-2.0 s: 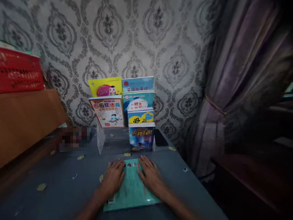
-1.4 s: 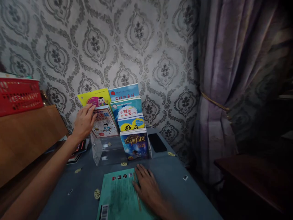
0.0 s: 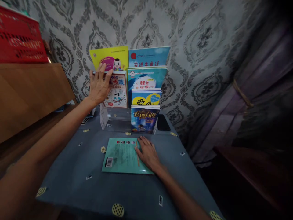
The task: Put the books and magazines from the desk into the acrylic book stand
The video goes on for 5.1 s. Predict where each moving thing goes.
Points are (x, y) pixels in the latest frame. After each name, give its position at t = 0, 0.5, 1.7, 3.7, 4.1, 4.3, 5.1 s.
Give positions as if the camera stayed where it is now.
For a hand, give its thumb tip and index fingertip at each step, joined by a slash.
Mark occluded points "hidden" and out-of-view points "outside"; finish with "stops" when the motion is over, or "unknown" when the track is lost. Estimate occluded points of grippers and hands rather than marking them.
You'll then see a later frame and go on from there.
teal and white Journey to the West book: (128, 155) (128, 155) (127, 157) (117, 153) (120, 155) stops
left hand: (111, 86)/(113, 71) (113, 107)/(116, 94) (125, 178)/(126, 155) (108, 144)/(109, 144) (115, 149)/(118, 142) (126, 158)/(130, 147) (119, 178)/(123, 160)
right hand: (136, 146)/(137, 138) (137, 146)/(137, 138) (137, 148)/(138, 141) (126, 157)/(125, 156) (128, 154)/(127, 151) (129, 151)/(128, 150) (131, 153)/(134, 155)

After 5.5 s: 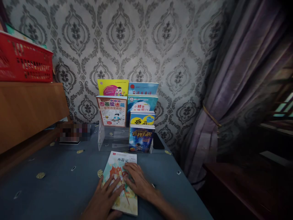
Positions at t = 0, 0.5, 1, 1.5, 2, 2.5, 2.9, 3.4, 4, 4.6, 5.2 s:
teal and white Journey to the West book: (120, 181) (120, 181) (120, 181) (120, 181) (120, 181) (116, 180) (116, 182) (118, 182) (117, 181) (117, 182) (113, 181)
left hand: (118, 212)/(124, 187) (117, 206)/(123, 185) (129, 181)/(131, 167) (124, 165)/(125, 157) (120, 163)/(122, 156) (120, 163)/(122, 157) (133, 175)/(129, 166) (135, 173)/(132, 170) (136, 173)/(132, 171) (131, 196)/(132, 176) outside/(121, 193)
right hand: (127, 177)/(123, 168) (130, 166)/(129, 158) (132, 165)/(130, 158) (132, 166)/(130, 159) (132, 169)/(130, 160) (139, 156)/(135, 154) (140, 155)/(135, 156) (141, 153)/(137, 156) (145, 150)/(139, 153) (138, 160)/(138, 168) (133, 163)/(133, 168)

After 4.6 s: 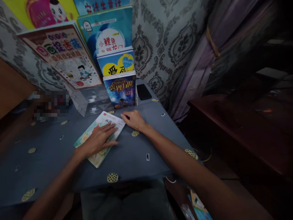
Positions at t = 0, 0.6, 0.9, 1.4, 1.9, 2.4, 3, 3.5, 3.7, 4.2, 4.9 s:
teal and white Journey to the West book: (101, 138) (99, 138) (97, 137) (97, 137) (97, 137) (97, 137) (97, 137) (97, 137) (97, 137) (95, 139) (89, 138)
left hand: (117, 143)/(118, 129) (104, 165)/(108, 144) (111, 158)/(112, 142) (110, 157)/(111, 143) (108, 155)/(112, 143) (108, 155)/(112, 143) (109, 153)/(111, 140) (96, 134)/(95, 125) (95, 130)/(95, 123) (86, 126)/(88, 124) (79, 125)/(83, 124)
right hand: (121, 115)/(123, 121) (117, 118)/(119, 122) (114, 120)/(111, 120) (112, 134)/(110, 137) (110, 138)/(111, 143) (109, 144)/(108, 143) (112, 159)/(107, 138) (116, 150)/(109, 137) (115, 156)/(108, 137) (103, 151)/(104, 132) (100, 132)/(100, 126)

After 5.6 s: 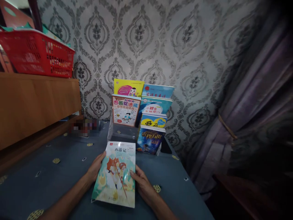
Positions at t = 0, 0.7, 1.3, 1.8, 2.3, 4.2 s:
teal and white Journey to the West book: (117, 172) (120, 178) (120, 176) (119, 176) (119, 176) (119, 155)
left hand: (109, 152)/(112, 153) (119, 120)/(124, 114) (122, 117)/(123, 117) (121, 120)/(121, 119) (121, 119)/(123, 118) (107, 162)/(111, 155)
right hand: (130, 171)/(125, 165) (132, 175)/(125, 168) (132, 175)/(125, 167) (131, 174)/(125, 166) (131, 174)/(125, 167) (131, 158)/(127, 149)

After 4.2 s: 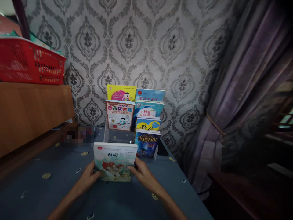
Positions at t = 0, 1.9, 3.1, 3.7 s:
teal and white Journey to the West book: (115, 163) (121, 112) (120, 115) (121, 115)
left hand: (102, 171)/(106, 164) (109, 117)/(111, 113) (110, 110)/(108, 99) (108, 110)/(110, 99)
right hand: (127, 165)/(123, 155) (131, 108)/(131, 102) (133, 107)/(128, 102) (132, 112)/(127, 109)

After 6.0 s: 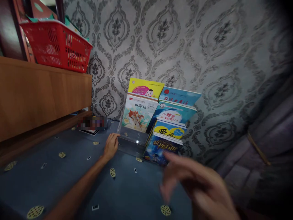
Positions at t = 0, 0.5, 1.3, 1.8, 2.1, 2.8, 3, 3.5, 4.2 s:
left hand: (116, 140)/(121, 137) (119, 124)/(121, 118) (123, 119)/(125, 114) (123, 118)/(125, 113) (123, 117)/(125, 113) (123, 116)/(126, 113) (123, 116)/(126, 113) (123, 117)/(126, 111) (125, 107)/(127, 101)

